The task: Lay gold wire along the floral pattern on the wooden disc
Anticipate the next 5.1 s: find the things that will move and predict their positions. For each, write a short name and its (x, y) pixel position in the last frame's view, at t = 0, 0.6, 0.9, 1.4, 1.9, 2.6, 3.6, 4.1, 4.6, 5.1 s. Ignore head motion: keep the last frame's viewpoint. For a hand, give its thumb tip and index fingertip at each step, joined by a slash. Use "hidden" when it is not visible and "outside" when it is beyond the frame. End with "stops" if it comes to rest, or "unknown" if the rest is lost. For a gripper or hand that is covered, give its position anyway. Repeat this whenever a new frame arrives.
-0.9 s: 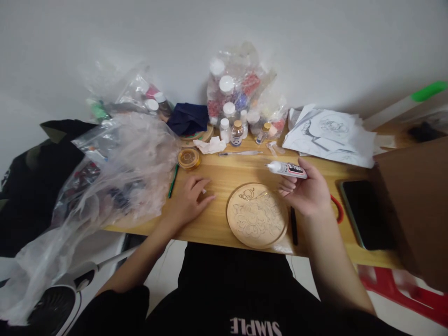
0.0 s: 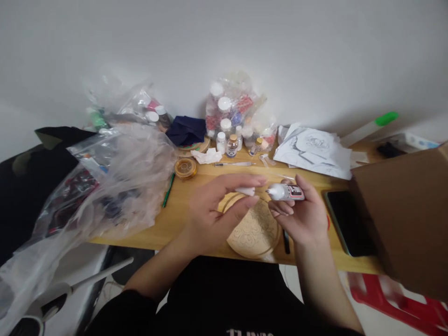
B-7000 glue tube: (287, 192) (289, 195) (289, 196) (288, 196) (290, 190) (286, 189) (267, 189) (236, 174) (238, 176) (233, 177)
small white glue cap: (246, 190) (255, 196) (254, 198) (254, 197) (248, 190) (248, 188) hidden hidden hidden (204, 180)
strand of gold wire: hidden hidden hidden hidden hidden hidden hidden (299, 205) (290, 205) (261, 202)
left hand: (257, 197)/(265, 186) (266, 203)/(275, 191) (266, 205)/(273, 191) (263, 202)/(273, 191) (249, 193)/(261, 187) (248, 191)/(256, 187) (254, 197)/(256, 177) (227, 179)/(227, 175) (227, 185)/(233, 174) (235, 211)/(239, 209)
right hand: (292, 174)/(288, 188) (293, 177)/(287, 190) (292, 177)/(287, 190) (291, 177)/(286, 190) (305, 173)/(296, 187) (306, 174)/(295, 186) (290, 169)/(274, 184) (312, 209)/(317, 209) (307, 214)/(313, 202) (308, 218)/(314, 218)

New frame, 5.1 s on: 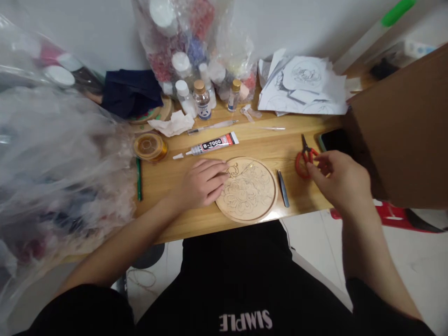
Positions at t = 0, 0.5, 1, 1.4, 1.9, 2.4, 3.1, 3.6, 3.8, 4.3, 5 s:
black tweezers: (283, 189) (284, 184) (272, 175) (254, 184) (247, 185) (243, 185) (237, 186) (233, 192) (238, 190) (253, 185) (251, 183)
strand of gold wire: (270, 158) (270, 158) (270, 158) (270, 158) (270, 158) (270, 158) (270, 158) (256, 163) (265, 154) stops
right hand: (304, 168)/(310, 166) (285, 193)/(281, 177) (261, 173)/(262, 169) (243, 183)/(243, 178) (240, 184)/(238, 173) (238, 182)/(237, 173) (235, 185)/(232, 170) (235, 186)/(223, 181) (236, 187)/(228, 181) (244, 184)/(245, 176) (242, 185)/(240, 177)

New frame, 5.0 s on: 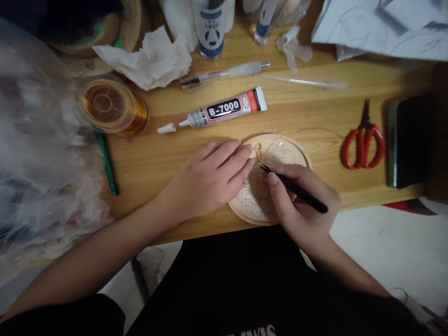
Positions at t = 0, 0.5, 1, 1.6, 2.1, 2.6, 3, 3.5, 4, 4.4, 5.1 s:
black tweezers: (295, 189) (287, 190) (288, 188) (279, 196) (276, 193) (282, 191) (297, 185) (292, 187) (285, 190) (277, 196) (274, 195)
strand of gold wire: (311, 131) (311, 131) (311, 131) (299, 137) (278, 119) (257, 99) (262, 95) (263, 89) (263, 92) (262, 95) (259, 92)
left hand: (245, 179)/(251, 162) (245, 179)/(251, 160) (243, 178)/(249, 163) (245, 174)/(245, 166) (246, 168)/(244, 163) (244, 177)/(244, 164) (242, 179)/(248, 162) (242, 180)/(250, 163) (243, 180)/(249, 162) (244, 176)/(247, 162) (243, 175)/(246, 163)
right hand: (269, 181)/(269, 171) (265, 181)/(263, 169) (264, 178)/(263, 166) (262, 184)/(252, 183) (261, 189)/(257, 192) (266, 185)/(259, 189) (271, 178)/(272, 171) (268, 180)/(266, 175) (266, 182)/(259, 178) (261, 183)/(253, 186) (259, 182)/(254, 186)

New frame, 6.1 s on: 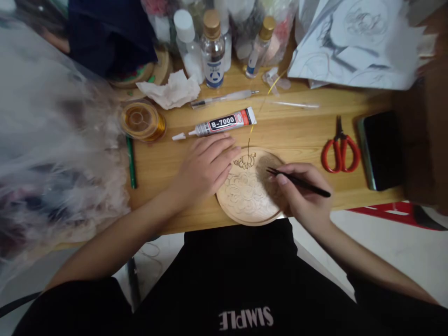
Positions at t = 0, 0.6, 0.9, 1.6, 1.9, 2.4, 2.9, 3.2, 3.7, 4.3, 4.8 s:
black tweezers: (300, 182) (305, 183) (287, 175) (281, 174) (282, 174) (282, 167) (281, 168) (282, 164) (282, 157) (284, 155) (285, 160)
strand of gold wire: (262, 103) (307, 126) (297, 127) (289, 130) (287, 134) (286, 135) (268, 146) (272, 144) hidden hidden hidden
left hand: (231, 166)/(243, 153) (243, 184)/(248, 178) (243, 181)/(249, 175) (242, 180)/(249, 175) (243, 179)/(247, 173) (242, 179)/(246, 174) (241, 180)/(246, 173) (241, 180)/(246, 174) (241, 181)/(248, 174) stops
right hand: (275, 178)/(278, 173) (280, 186)/(272, 178) (273, 180)/(264, 179) (271, 175)/(259, 178) (267, 177)/(259, 177) (269, 175)/(261, 173) (268, 175)/(258, 176) (268, 174)/(258, 172) (268, 172)/(259, 168) stops

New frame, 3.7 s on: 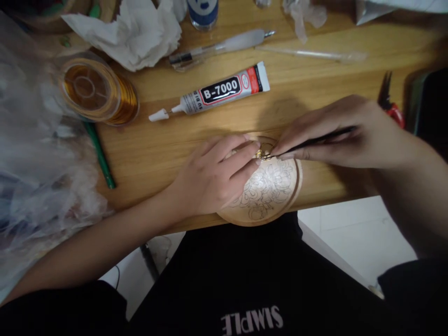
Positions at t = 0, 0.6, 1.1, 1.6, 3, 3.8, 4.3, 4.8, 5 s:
black tweezers: (312, 142) (315, 140) (315, 146) (332, 159) (308, 170) (294, 186) (279, 198) (318, 195) (317, 197)
round wooden disc with floral pattern: (258, 180) (258, 180) (258, 180) (258, 180) (259, 182) (258, 183) (262, 183) (268, 185) (268, 186)
strand of gold wire: hidden hidden hidden (313, 121) (359, 103) (305, 131) (313, 131) (353, 97) (353, 97)
left hand: (248, 174)/(257, 164) (251, 173)/(259, 160) (251, 172)/(258, 160) (243, 171)/(262, 160) (250, 168)/(256, 158) (247, 173)/(256, 160) (248, 179)/(254, 163) (243, 196)/(245, 172) (238, 191)/(243, 170)
right hand: (287, 163)/(274, 158) (289, 161)/(275, 155) (287, 162)/(278, 157) (299, 168)/(291, 164) (280, 175)/(272, 170) (271, 179)/(264, 174) (264, 184)/(259, 180) (288, 188)/(288, 183) (287, 188)/(286, 184)

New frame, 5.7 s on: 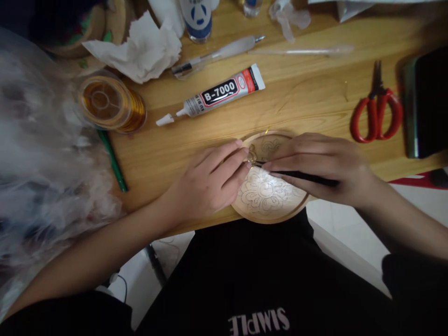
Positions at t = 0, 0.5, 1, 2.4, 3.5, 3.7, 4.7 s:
black tweezers: (297, 175) (297, 173) (292, 175) (269, 196) (406, 110) (386, 122) (294, 177)
strand of gold wire: (287, 105) (283, 107) (279, 107) (278, 137) (289, 133) (289, 133) (283, 137)
right hand: (276, 179)/(266, 175) (276, 178)/(267, 173) (272, 177)/(261, 174) (258, 184)/(253, 181) (364, 101)/(368, 89) outside (270, 181)/(256, 175)

